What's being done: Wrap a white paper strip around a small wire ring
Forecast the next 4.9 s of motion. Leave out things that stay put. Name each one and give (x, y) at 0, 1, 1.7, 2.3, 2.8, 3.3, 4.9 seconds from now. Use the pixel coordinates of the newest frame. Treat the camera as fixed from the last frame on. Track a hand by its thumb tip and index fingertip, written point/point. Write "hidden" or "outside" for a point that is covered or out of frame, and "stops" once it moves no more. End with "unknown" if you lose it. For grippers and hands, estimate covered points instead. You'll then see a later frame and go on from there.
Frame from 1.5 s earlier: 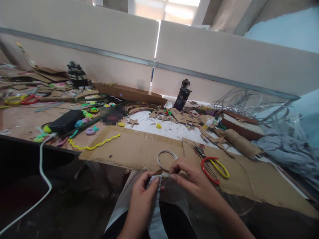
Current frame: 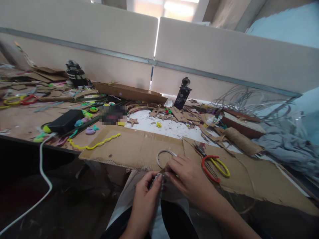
red and yellow handled scissors: (211, 163) (211, 163) (211, 163) (211, 163) (211, 163) (206, 160) (206, 211)
white paper strip: (158, 209) (158, 207) (161, 208) (160, 208) (155, 208) (153, 201) (157, 204)
left hand: (164, 175)/(166, 178) (161, 174)/(164, 177) (164, 176)/(166, 181) (162, 175)/(163, 183) (160, 174)/(160, 178) (158, 174)/(157, 177) (154, 170)/(151, 174)
right hand: (169, 171)/(168, 175) (171, 170)/(167, 168) (165, 175)/(169, 176) (167, 174)/(171, 178) (202, 159)/(197, 154) (215, 167)/(207, 155) (207, 231)/(201, 201)

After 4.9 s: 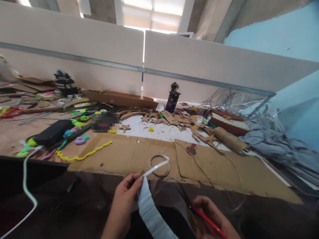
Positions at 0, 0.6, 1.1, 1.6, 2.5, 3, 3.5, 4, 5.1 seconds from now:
red and yellow handled scissors: (198, 212) (189, 210) (181, 209) (175, 208) (175, 207) (175, 209) (174, 207) stops
white paper strip: (150, 211) (153, 214) (157, 212) (163, 214) (165, 215) (164, 216) (164, 216) (164, 215) (161, 215)
left hand: (146, 176)/(143, 180) (148, 176)/(146, 181) (151, 180)/(150, 183) (156, 181)/(154, 184) (159, 183)/(156, 187) (159, 183)/(156, 190) (159, 183)/(157, 190) (159, 183)/(158, 190) (157, 182)/(154, 188)

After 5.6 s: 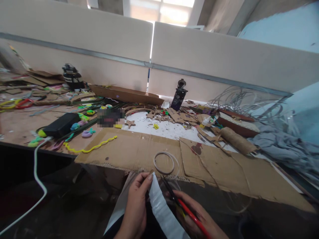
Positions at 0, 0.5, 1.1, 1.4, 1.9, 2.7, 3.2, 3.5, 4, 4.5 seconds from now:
red and yellow handled scissors: (183, 206) (207, 164) stops
white paper strip: (160, 208) (152, 210) (148, 209) (150, 210) (154, 211) stops
left hand: (155, 176)/(153, 179) (153, 176)/(150, 174) (152, 173)/(149, 170) (154, 175)/(151, 172) (161, 177)/(160, 176) (163, 177)/(164, 176) stops
right hand: (185, 217)/(170, 193) (211, 167)/(206, 157) (172, 176)/(171, 180) (174, 180)/(174, 184) (167, 177)/(169, 178) (169, 174)/(169, 176) stops

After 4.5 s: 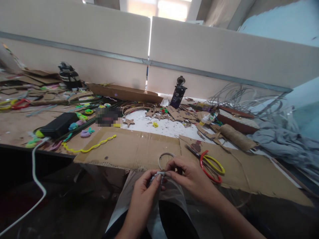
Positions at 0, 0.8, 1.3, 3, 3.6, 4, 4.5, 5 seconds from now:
red and yellow handled scissors: (207, 161) (207, 161) (207, 161) (205, 160) (221, 170) (185, 198) (184, 199) (182, 201)
white paper strip: (155, 208) (156, 208) (156, 208) (151, 206) (156, 205) (164, 204) (166, 205) (168, 207)
left hand: (164, 174)/(166, 174) (163, 174)/(166, 175) (165, 175)/(166, 175) (155, 169)/(155, 176) (155, 166)/(154, 168) (161, 169)/(160, 171) (164, 171)/(162, 174) (166, 172)/(164, 176)
right hand: (168, 171)/(168, 175) (168, 171)/(167, 174) (166, 174)/(166, 175) (209, 165)/(204, 157) (219, 177)/(209, 162) (184, 217)/(174, 187) (181, 205)/(174, 188) (182, 204)/(172, 188)

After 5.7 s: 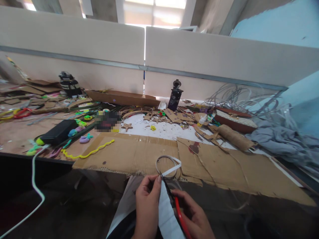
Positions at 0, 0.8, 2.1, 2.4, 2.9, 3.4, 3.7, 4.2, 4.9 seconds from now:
red and yellow handled scissors: (177, 206) (178, 202) (198, 211) (210, 173) (208, 165) stops
white paper strip: (166, 211) (165, 210) (156, 210) (156, 212) (158, 212) (148, 205) (143, 209) (148, 213) (148, 216)
left hand: (163, 176)/(162, 181) (162, 176)/(161, 180) (158, 175)/(157, 174) (160, 177)/(155, 174) (166, 178)/(161, 181) (152, 168)/(152, 171) (153, 171)/(153, 173) (160, 175)/(162, 176) (163, 177)/(164, 180)
right hand: (175, 209)/(169, 194) (176, 208)/(170, 191) (204, 228)/(187, 203) (211, 179)/(206, 164) (191, 172)/(186, 170) (172, 173)/(171, 176) (168, 177)/(169, 179) (169, 173)/(170, 178) (167, 174)/(170, 181)

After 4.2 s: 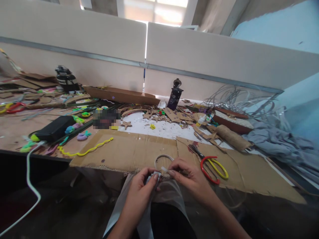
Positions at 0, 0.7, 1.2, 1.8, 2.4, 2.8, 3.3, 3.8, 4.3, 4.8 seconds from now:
left hand: (160, 174)/(162, 175) (163, 176)/(163, 179) (163, 174)/(164, 179) (163, 174)/(164, 178) (164, 175)/(165, 179) (164, 176)/(165, 181) (163, 174)/(163, 177) (164, 175)/(161, 179) (160, 172)/(159, 176) (162, 170)/(160, 173)
right hand: (169, 171)/(170, 176) (167, 173)/(169, 179) (167, 172)/(169, 179) (166, 173)/(166, 176) (165, 173)/(164, 173) (163, 174)/(166, 177) (163, 174)/(165, 176) (163, 174)/(166, 179) (188, 164)/(185, 157) (207, 164)/(204, 158)

